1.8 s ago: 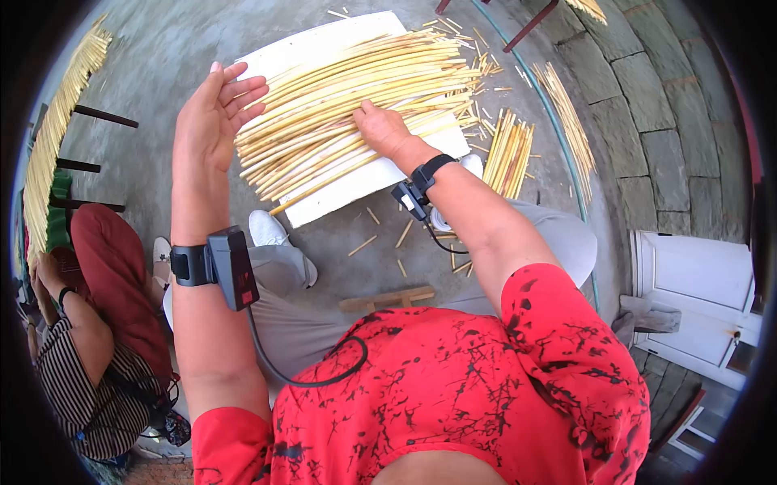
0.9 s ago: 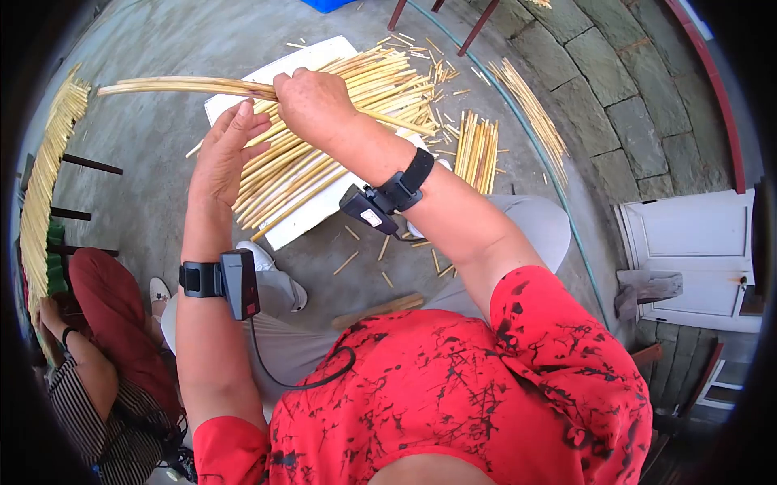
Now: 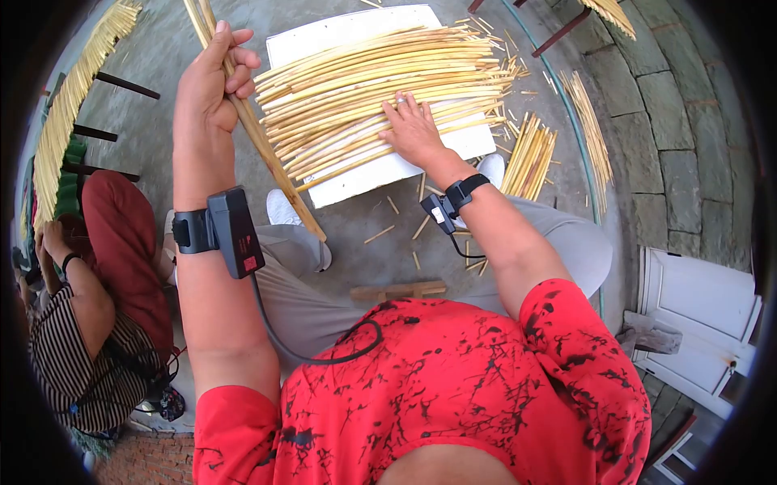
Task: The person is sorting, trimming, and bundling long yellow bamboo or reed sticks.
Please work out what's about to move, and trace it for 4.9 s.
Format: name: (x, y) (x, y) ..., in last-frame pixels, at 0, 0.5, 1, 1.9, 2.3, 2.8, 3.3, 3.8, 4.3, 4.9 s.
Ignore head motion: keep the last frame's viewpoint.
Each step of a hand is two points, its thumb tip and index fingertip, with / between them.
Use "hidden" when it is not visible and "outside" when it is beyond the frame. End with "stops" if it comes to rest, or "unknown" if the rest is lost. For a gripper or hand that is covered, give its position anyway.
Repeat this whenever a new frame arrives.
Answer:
pair of long yellow reed sticks: (243, 109) (242, 112) (249, 102) (266, 86) (282, 62) (380, 94) hidden hidden hidden hidden
left hand: (224, 23)/(250, 33) (221, 26)/(245, 33) (239, 23)/(264, 35) (240, 27)/(260, 38) (237, 32)/(259, 42) (216, 48)/(201, 61) (221, 48)/(214, 55) (210, 56)/(206, 61) (236, 48)/(234, 53) (299, 57)/(295, 55)
right hand: (382, 132)/(386, 101) (386, 144)/(392, 111) (378, 122)/(388, 90) (319, 125)/(321, 107) (370, 102)/(390, 98) (435, 101)/(449, 91) (438, 98)/(440, 80) (380, 164)/(372, 119) (370, 152)/(368, 107) (612, 32)/(595, 35)

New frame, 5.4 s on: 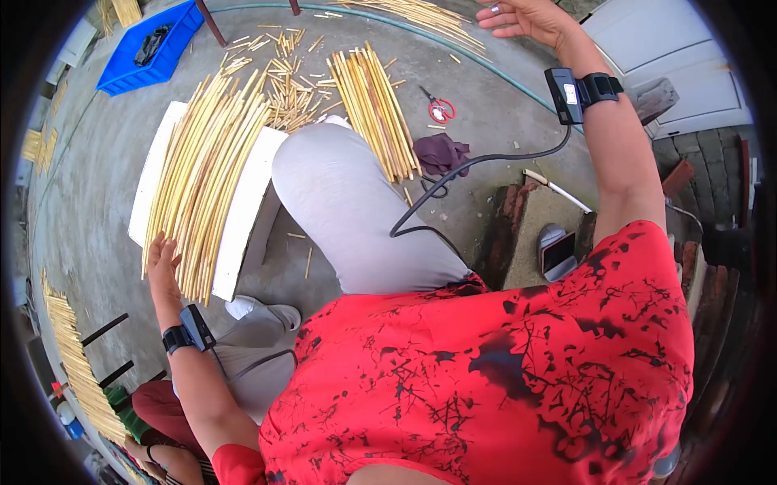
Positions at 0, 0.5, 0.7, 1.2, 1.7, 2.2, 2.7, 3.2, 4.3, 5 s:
small bundle of cut yellow reed sticks: (374, 115) (374, 115) (374, 115) (376, 104) (371, 105) (371, 103) (368, 102) (366, 96) (366, 111) (368, 106)
left hand: (170, 252)/(167, 244) (218, 283)/(211, 270) (216, 289)/(208, 274) (211, 306)/(206, 293) (206, 297)/(208, 291) (221, 295)/(221, 286) (226, 295)/(222, 285) (229, 292)/(222, 285) unknown
right hand: outside/(478, 9) (449, 161)/(457, 160) (417, 159)/(426, 150) (374, 144)/(412, 117) (370, 160)/(402, 122) (381, 160)/(405, 122) (379, 161)/(406, 125) (381, 161)/(406, 124) (385, 159)/(403, 140) (400, 170)/(416, 136)

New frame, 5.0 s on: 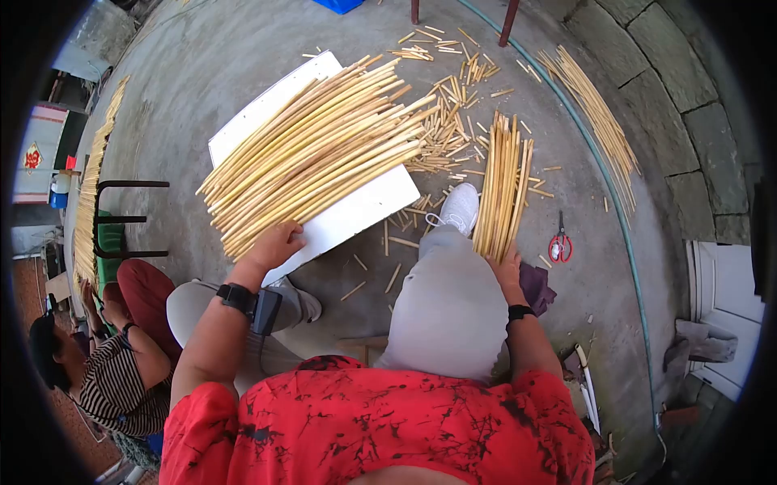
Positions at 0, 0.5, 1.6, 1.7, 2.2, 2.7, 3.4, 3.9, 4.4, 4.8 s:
long yellow reed stick: hidden hidden hidden hidden hidden hidden (281, 163) (191, 164) (128, 220) (129, 211)
small bundle of cut yellow reed sticks: (503, 194) (502, 165) stops
left hand: (304, 244)/(298, 232) (310, 254)/(305, 238) (108, 226)/(117, 212) (111, 222)/(120, 208) (118, 210)/(129, 196) (124, 203)/(135, 191) (131, 199)/(141, 185) (154, 191)/(153, 177) (112, 199)/(128, 191) (116, 197)/(132, 185)
right hand: (487, 259)/(515, 243) (657, 206)/(657, 191) (264, 205)/(263, 173) (264, 204)/(263, 173) (269, 185)/(272, 161) (275, 187)/(272, 172) (287, 171)/(283, 163) (197, 166)/(189, 160) (291, 167)/(290, 161) (284, 176)/(277, 165)

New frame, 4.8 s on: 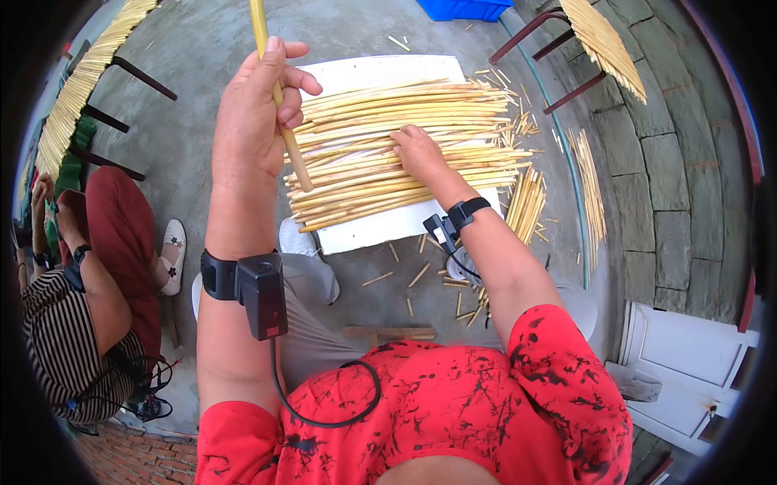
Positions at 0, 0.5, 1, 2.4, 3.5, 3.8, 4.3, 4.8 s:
long yellow reed stick: (271, 79) (395, 75) (649, 209) (518, 262) hidden hidden hidden hidden
left hand: (274, 44)/(304, 49) (392, 63)/(418, 63) (436, 133)/(439, 127) (319, 150)/(317, 149) (381, 90)/(382, 87) (459, 174)/(458, 172) (447, 199)/(436, 199) (450, 217)/(434, 219)
right hand: (398, 149)/(394, 135) (412, 147)/(415, 165) (650, 261)/(641, 262) (505, 300)/(503, 302) (590, 281)/(586, 281) (672, 150)/(663, 143) (374, 87)/(375, 77) (368, 143)/(372, 114)

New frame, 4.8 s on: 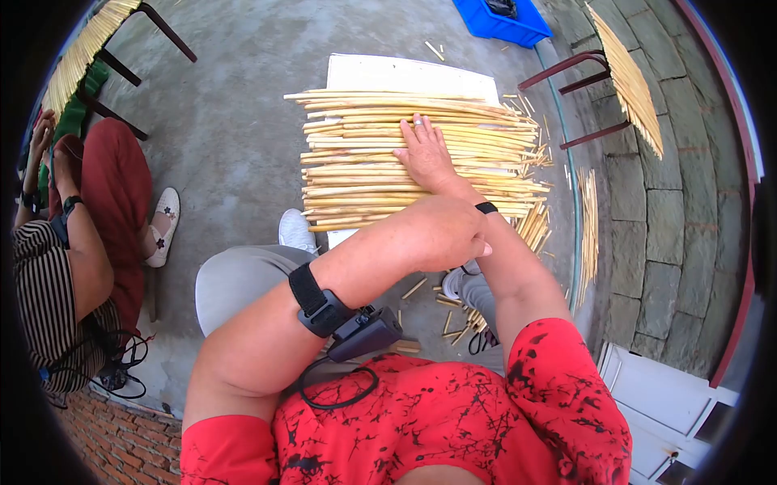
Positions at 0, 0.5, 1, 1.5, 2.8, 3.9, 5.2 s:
long yellow reed stick: hidden hidden hidden (417, 111) (516, 146) (522, 278) hidden
left hand: (483, 252)/(465, 249) (486, 248)/(474, 242) (483, 247)/(467, 243) (479, 244)/(461, 241) (349, 41)/(386, 74) (462, 165)/(458, 166) (489, 210)/(482, 214)
right hand: (395, 150)/(405, 120) (390, 158)/(404, 126) (379, 149)/(392, 120) (390, 123)/(389, 113) (613, 226)/(622, 216) (491, 319)/(490, 323) (698, 277)/(694, 264)

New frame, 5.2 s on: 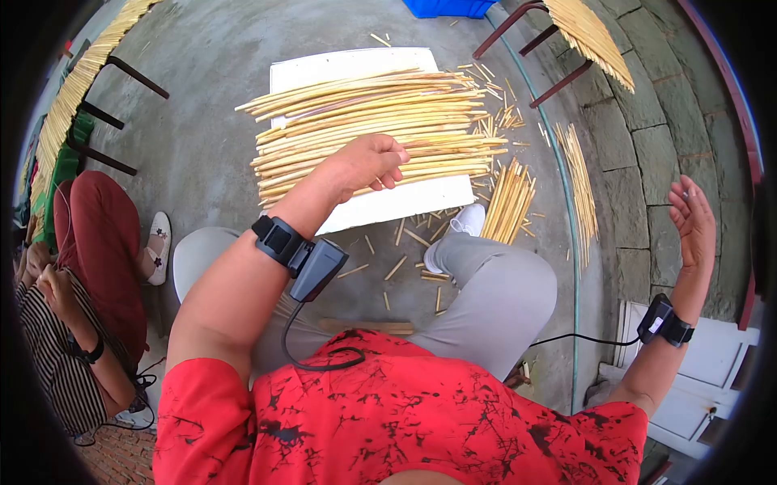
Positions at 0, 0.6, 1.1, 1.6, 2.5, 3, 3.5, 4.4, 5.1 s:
left hand: (405, 157)/(405, 164) (360, 167)/(357, 171) (363, 174)/(359, 173) (368, 175)/(364, 174) (371, 182)/(364, 181) (372, 184)/(366, 183) (375, 190)/(367, 190) (376, 198)/(368, 193) (375, 198)/(369, 192)
right hand: (690, 188)/(682, 177) (342, 93)/(345, 77) (327, 117)/(335, 91) unknown

